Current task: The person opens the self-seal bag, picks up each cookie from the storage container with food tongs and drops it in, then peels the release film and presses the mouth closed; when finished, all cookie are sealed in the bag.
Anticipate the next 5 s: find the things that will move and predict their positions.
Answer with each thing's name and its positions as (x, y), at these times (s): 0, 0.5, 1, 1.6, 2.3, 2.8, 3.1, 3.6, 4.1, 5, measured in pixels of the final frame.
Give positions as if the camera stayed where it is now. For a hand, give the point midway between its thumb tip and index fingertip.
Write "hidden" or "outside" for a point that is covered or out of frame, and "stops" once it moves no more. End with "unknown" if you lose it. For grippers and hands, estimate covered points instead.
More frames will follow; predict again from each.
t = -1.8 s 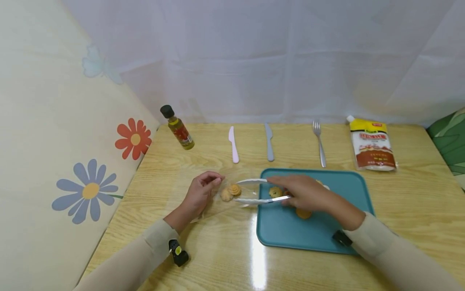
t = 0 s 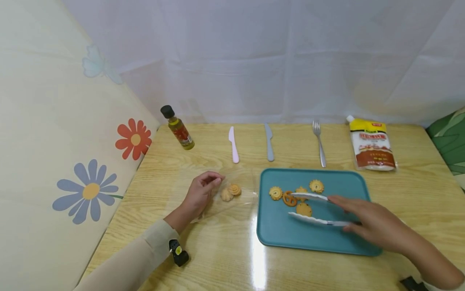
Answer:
white-tipped food tongs: (329, 211) (338, 215) (339, 216) (339, 215) (332, 209) (318, 201) (306, 195) (281, 188) (264, 185) (258, 186)
golden scalloped cookie: (304, 210) (304, 210) (304, 210) (304, 210) (297, 205) (286, 199) (275, 193) (252, 189) (236, 185) (228, 184)
right hand: (316, 211) (324, 216) (327, 218) (327, 218) (320, 211) (307, 202) (297, 195) (272, 188) (252, 185) (247, 187)

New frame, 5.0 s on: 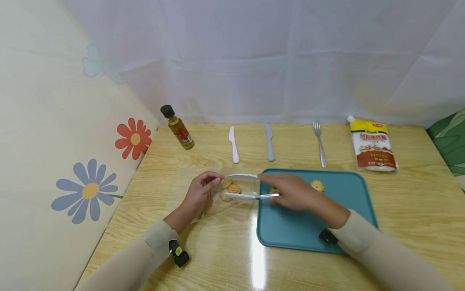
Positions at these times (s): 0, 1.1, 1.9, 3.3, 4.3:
white-tipped food tongs: (259, 187) (286, 189) (315, 195) (350, 196) (350, 196)
right hand: (247, 187) (275, 190) (303, 195) (336, 197) (336, 198)

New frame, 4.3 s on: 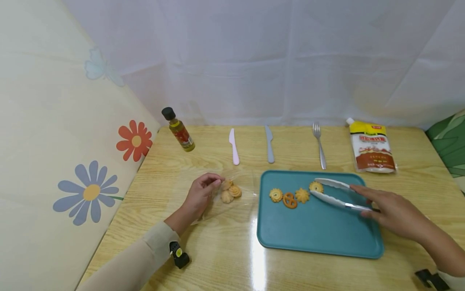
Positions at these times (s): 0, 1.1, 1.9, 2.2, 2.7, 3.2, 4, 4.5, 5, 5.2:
white-tipped food tongs: (350, 197) (312, 191) (271, 188) (261, 188) (256, 191) (268, 193) (294, 195) (312, 193) (330, 197) (335, 199)
pale round ring cookie: (316, 188) (280, 187) (241, 190) (231, 191) (227, 193) stops
right hand: (336, 199) (301, 191) (260, 187) (250, 188) (245, 190) (257, 192) (281, 195) (299, 194) (316, 198) (321, 200)

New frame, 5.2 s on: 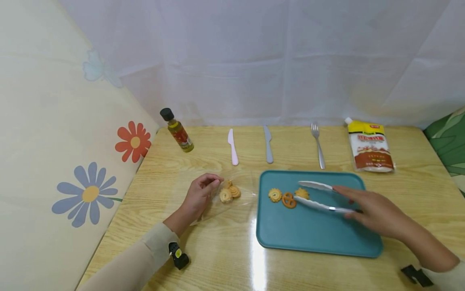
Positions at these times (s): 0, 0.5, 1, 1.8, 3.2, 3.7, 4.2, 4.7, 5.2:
white-tipped food tongs: (333, 199) (336, 201) (336, 201) (326, 196) (279, 191) (269, 193) (262, 193) (261, 195) (269, 194)
star-shaped cookie: (302, 194) (302, 194) (303, 194) (292, 191) (250, 192) (241, 194) (235, 194) (235, 196) (236, 198)
right hand: (320, 200) (321, 203) (322, 203) (312, 196) (267, 192) (259, 192) (253, 192) (253, 193) (259, 193)

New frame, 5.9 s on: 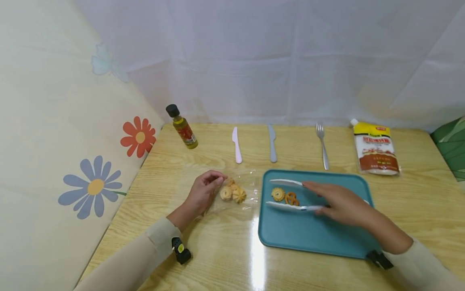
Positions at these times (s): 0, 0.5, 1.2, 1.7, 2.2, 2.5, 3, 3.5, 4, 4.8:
white-tipped food tongs: (303, 196) (319, 202) (322, 201) (301, 194) (266, 186) (258, 185) (264, 188) (293, 192) (304, 198) (306, 197)
pretzel-shaped cookie: (291, 199) (291, 199) (293, 196) (275, 191) (241, 186) (233, 185) stops
right hand: (292, 196) (305, 201) (308, 202) (290, 194) (255, 186) (245, 185) (254, 189) (282, 192) (293, 197) (294, 196)

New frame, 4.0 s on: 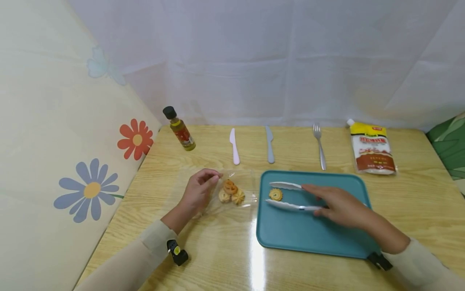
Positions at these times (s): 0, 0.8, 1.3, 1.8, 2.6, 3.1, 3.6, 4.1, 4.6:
white-tipped food tongs: (302, 198) (304, 197) (304, 197) (295, 194) (263, 186) (253, 187) (258, 189) (282, 191) (323, 191)
ridged round ring cookie: (275, 195) (275, 195) (277, 194) (268, 191) (236, 186) (227, 188) stops
right hand: (291, 197) (292, 197) (292, 197) (284, 194) (253, 186) (242, 187) (247, 189) (272, 191) (309, 192)

